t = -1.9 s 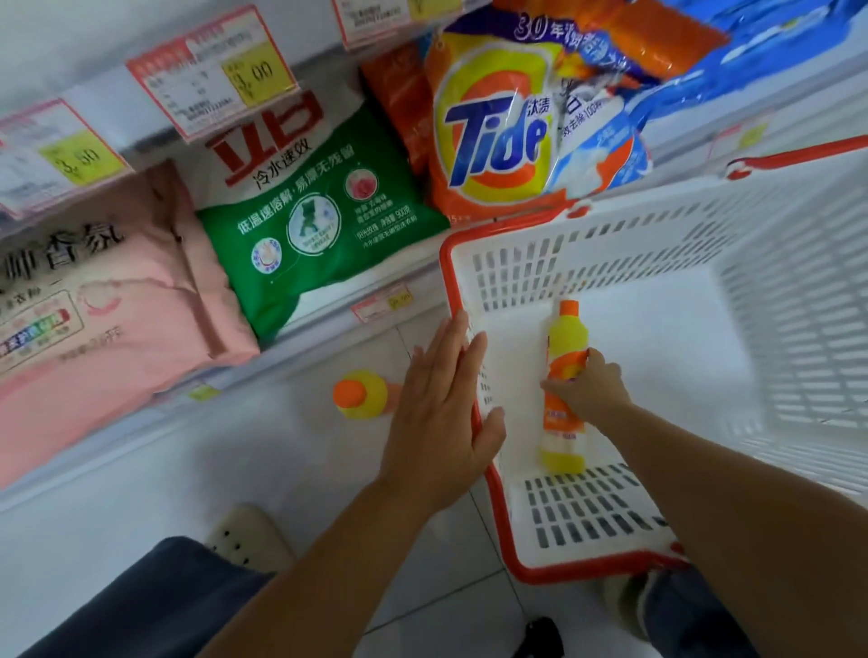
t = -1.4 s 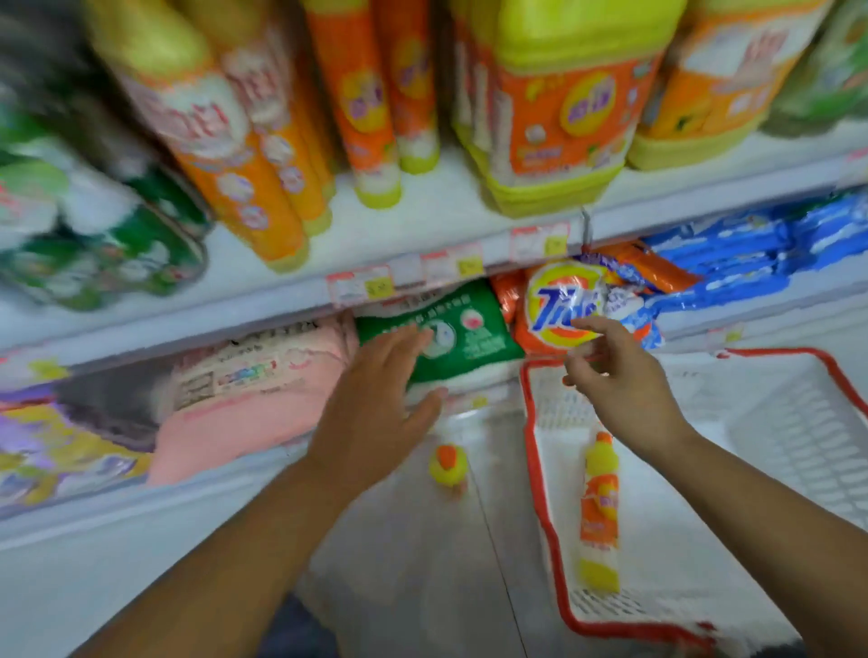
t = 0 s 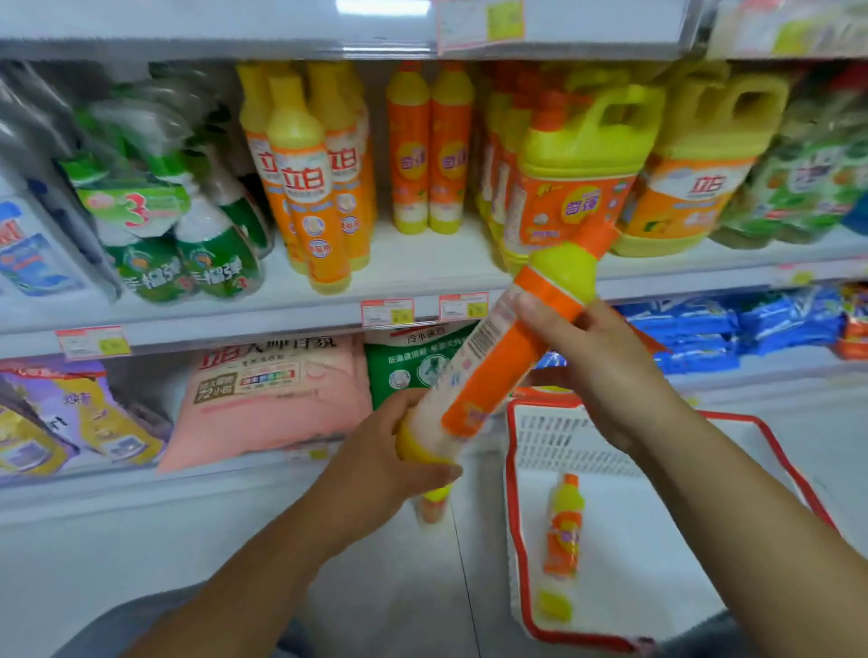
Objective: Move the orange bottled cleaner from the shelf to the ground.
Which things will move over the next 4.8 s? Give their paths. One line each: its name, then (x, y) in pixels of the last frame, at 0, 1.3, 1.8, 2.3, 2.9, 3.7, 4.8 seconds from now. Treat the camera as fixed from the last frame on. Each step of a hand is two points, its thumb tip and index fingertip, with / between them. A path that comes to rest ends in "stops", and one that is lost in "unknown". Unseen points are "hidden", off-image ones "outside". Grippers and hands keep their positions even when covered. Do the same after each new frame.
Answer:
orange-capped yellow detergent bottle: (502, 350) (486, 396) (388, 453) (385, 482) (399, 485) stops
orange-capped yellow detergent bottle: (449, 149) (449, 149) (449, 149) (449, 149) (449, 149) (449, 149) (493, 354)
left hand: (467, 468)/(446, 398) (490, 428)/(475, 373) (411, 473)/(393, 428) (406, 497)/(389, 470) (420, 501)/(401, 450) (402, 307)/(401, 277) (460, 473)/(429, 394)
right hand: (511, 311)/(512, 286) (511, 338)/(506, 306) (471, 434)/(473, 413) (502, 498)/(515, 459) (499, 498)/(512, 461) (435, 192)/(468, 154) (501, 296)/(534, 265)

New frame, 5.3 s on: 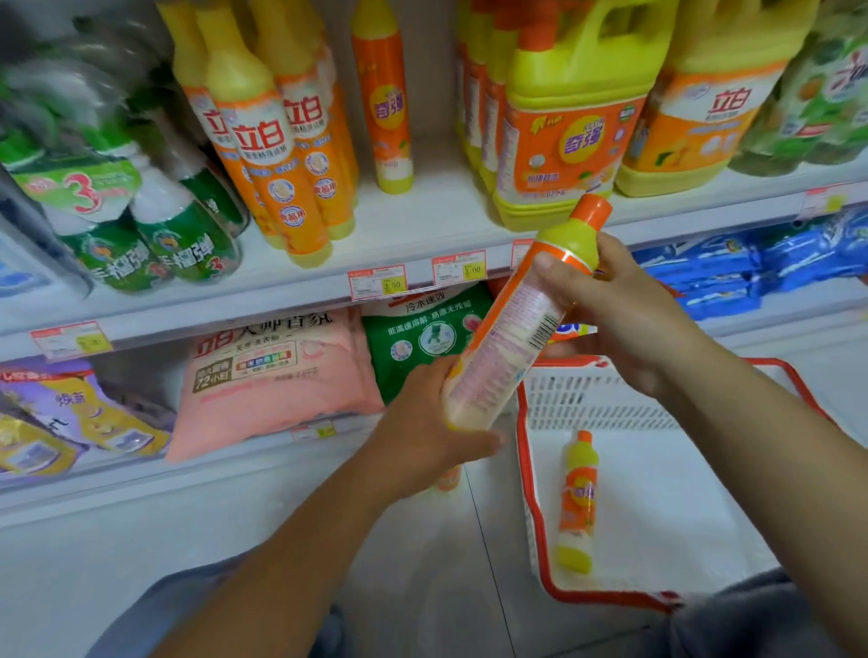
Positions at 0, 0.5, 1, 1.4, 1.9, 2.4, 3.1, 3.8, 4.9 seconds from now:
orange-capped yellow detergent bottle: (522, 323) (534, 338) (513, 348) (459, 412) (443, 490) (446, 500) stops
orange-capped yellow detergent bottle: (384, 98) (384, 98) (384, 98) (384, 98) (384, 98) (384, 98) (384, 98) (395, 90) (486, 382)
left hand: (515, 438)/(482, 359) (532, 461)/(508, 379) (517, 442)/(501, 381) (477, 425)/(457, 351) (468, 511)/(449, 469) (466, 514)/(452, 473) (311, 291)/(267, 256) (310, 288)/(278, 270) (477, 479)/(489, 426)
right hand: (534, 259)/(544, 242) (545, 275)/(543, 251) (534, 297)/(522, 246) (454, 404)/(450, 331) (507, 469)/(527, 421) (510, 469)/(530, 421) (438, 217)/(441, 187) (370, 153)/(400, 124) (502, 316)/(491, 286)

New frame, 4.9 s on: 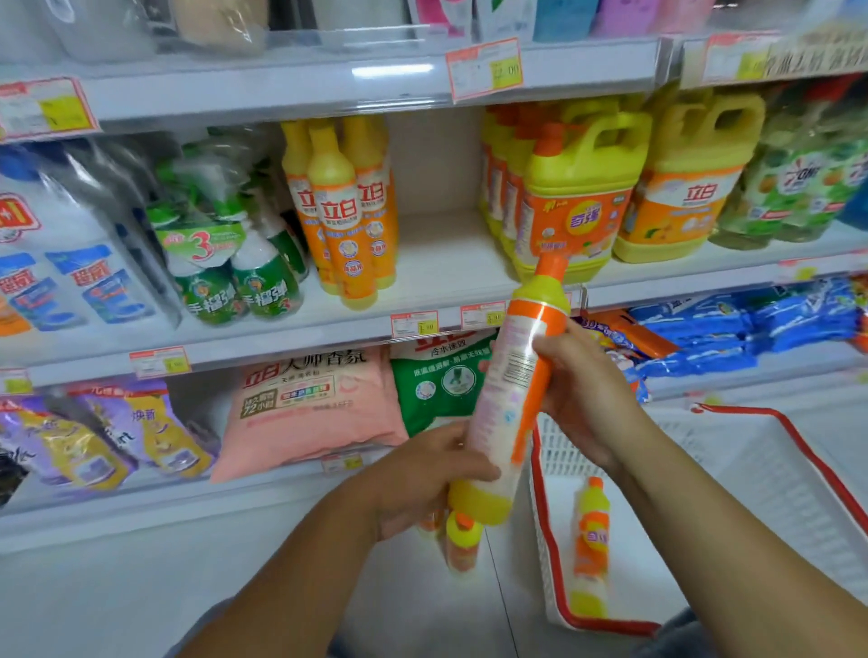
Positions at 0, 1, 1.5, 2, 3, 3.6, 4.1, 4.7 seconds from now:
orange-capped yellow detergent bottle: (430, 521) (430, 521) (430, 521) (430, 521) (430, 521) (430, 521) (428, 494) (394, 419)
orange-capped yellow detergent bottle: (462, 541) (462, 541) (462, 541) (462, 541) (462, 541) (462, 541) (467, 535) (505, 394)
orange-capped yellow detergent bottle: (513, 391) (509, 343) (494, 331) (461, 208) (421, 172) stops
left hand: (504, 471)/(512, 436) (504, 422)/(492, 382) (487, 410)/(468, 361) (370, 332)/(327, 290) (364, 328)/(339, 308) (427, 533)/(399, 480) (445, 504)/(430, 479) (404, 402)/(377, 357)
right hand: (524, 344)/(514, 325) (502, 339)/(507, 314) (474, 371)/(480, 339) (437, 242)/(455, 219) (424, 214)/(464, 195) (473, 545)/(483, 508) (448, 552)/(465, 534) (488, 399)/(501, 373)

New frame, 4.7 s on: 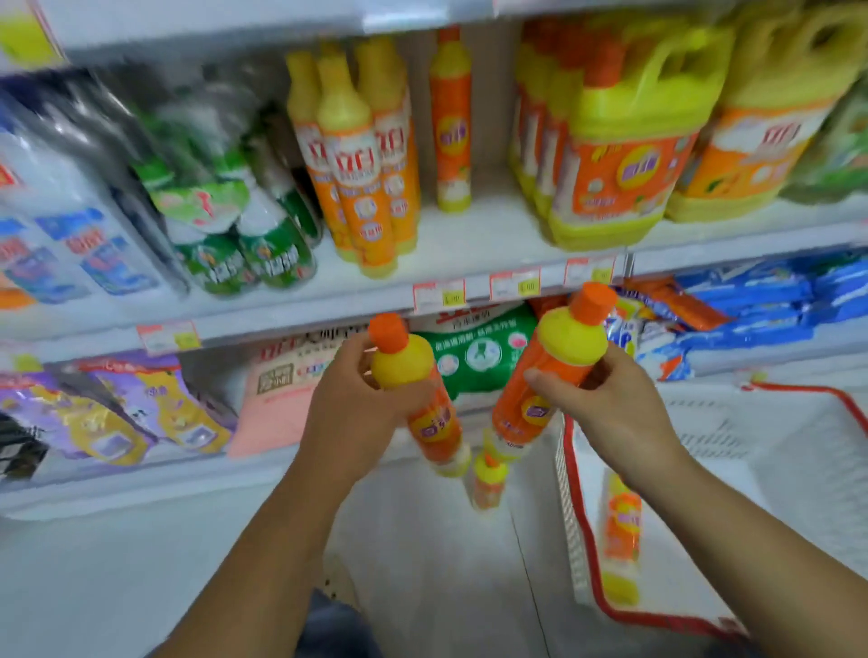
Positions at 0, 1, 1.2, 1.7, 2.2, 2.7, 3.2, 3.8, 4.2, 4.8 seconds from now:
orange-capped yellow detergent bottle: (488, 480) (488, 480) (488, 480) (488, 480) (488, 480) (488, 480) (488, 480) (488, 480) (488, 480) (489, 438)
orange-capped yellow detergent bottle: (420, 397) (387, 290) (387, 291) (384, 293) (406, 285) (449, 147) (470, 145) (461, 133) (453, 134) (453, 134)
orange-capped yellow detergent bottle: (549, 373) (505, 137) (500, 129) (491, 111) (479, 75) stops
left hand: (433, 381)/(401, 330) (403, 269)/(369, 234) (403, 276)/(372, 242) (401, 295)/(375, 254) (425, 274)/(397, 229) (366, 272)/(335, 233) (378, 302)/(351, 278) (374, 297)/(350, 277) (410, 394)/(393, 351) (461, 514)/(436, 456)
right hand: (528, 378)/(543, 348) (485, 184)/(519, 138) (486, 176)/(518, 151) (484, 153)/(508, 123) (431, 321)/(431, 246) (428, 223)/(459, 146) (441, 199)/(476, 160) (438, 195)/(473, 165) (498, 437)/(499, 398) (482, 438)/(500, 414)

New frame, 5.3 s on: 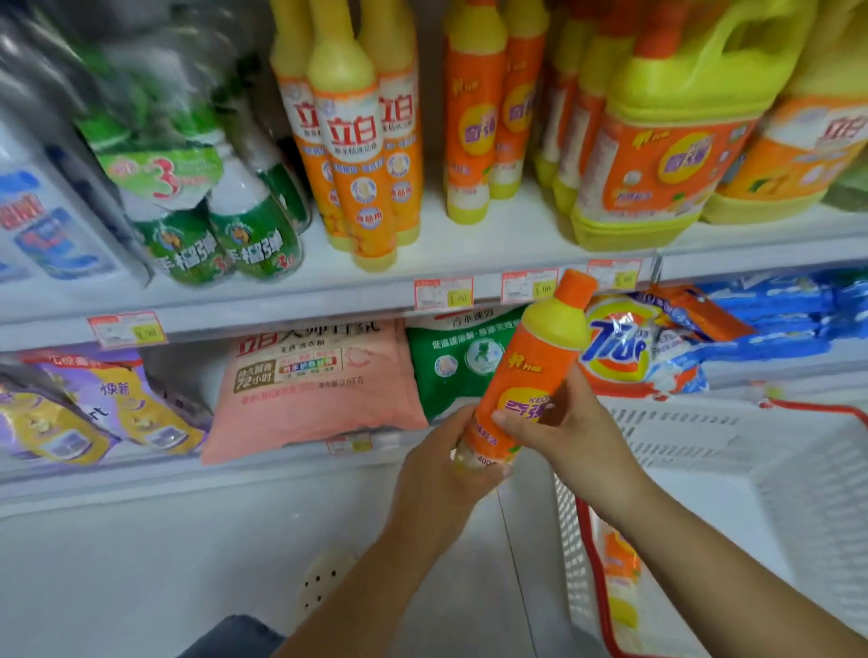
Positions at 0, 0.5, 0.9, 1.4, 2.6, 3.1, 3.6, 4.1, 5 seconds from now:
orange-capped yellow detergent bottle: (526, 376) (561, 113) (527, 109) stops
yellow-capped orange bottle with white label: (353, 133) (353, 133) (353, 133) (353, 133) (529, 339) (524, 424) (494, 481) (536, 434) (479, 483)
left hand: (512, 464)/(500, 408) (373, 294)/(332, 259) (375, 298)/(346, 270) (376, 298)/(349, 268) (494, 466)/(461, 389) (483, 548)/(467, 456) (492, 634)/(466, 478) (549, 520)/(518, 441) (500, 510)/(480, 474)
right hand: (491, 417)/(516, 362) (520, 177)/(556, 124) (506, 150)/(538, 105) (494, 168)/(546, 121) (587, 265)/(570, 231) (560, 332)/(560, 331) (532, 368)/(524, 345) (555, 354)/(571, 310) (567, 501)/(578, 462)

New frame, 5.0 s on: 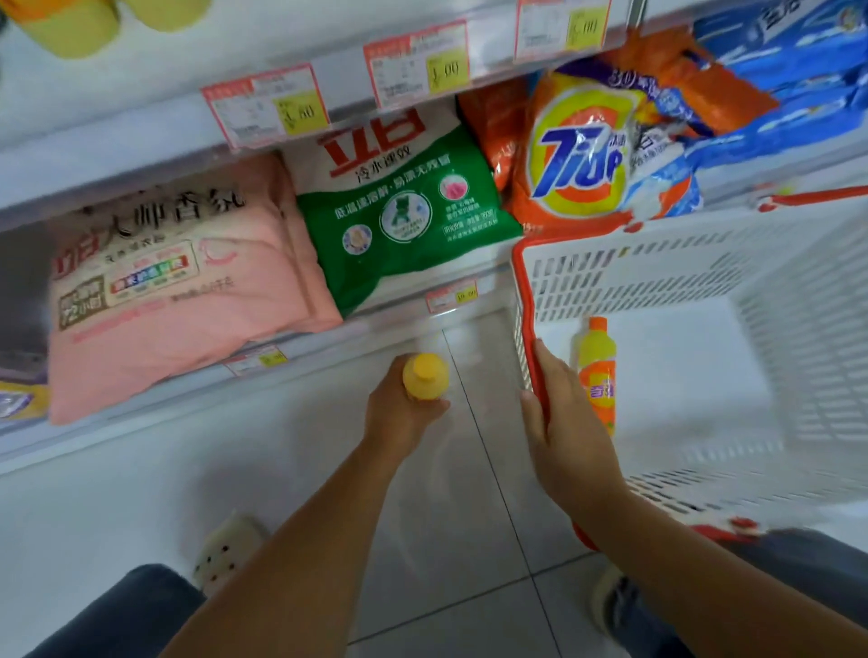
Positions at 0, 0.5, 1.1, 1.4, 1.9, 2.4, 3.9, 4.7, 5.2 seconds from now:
yellow-capped orange bottle with white label: (170, 11) (170, 11) (170, 11) outside (120, 5) (387, 268) (314, 398) (371, 396) (371, 396)
left hand: (452, 405)/(426, 368) (427, 412)/(395, 349) (76, 178)/(33, 114) (107, 194)/(26, 107) (113, 334)/(52, 183) (308, 551)/(307, 389) (346, 424)/(315, 380) (339, 405)/(334, 342) (35, 219)/(16, 144)
right hand: (524, 388)/(536, 338) (529, 399)/(535, 343) outside outside unknown

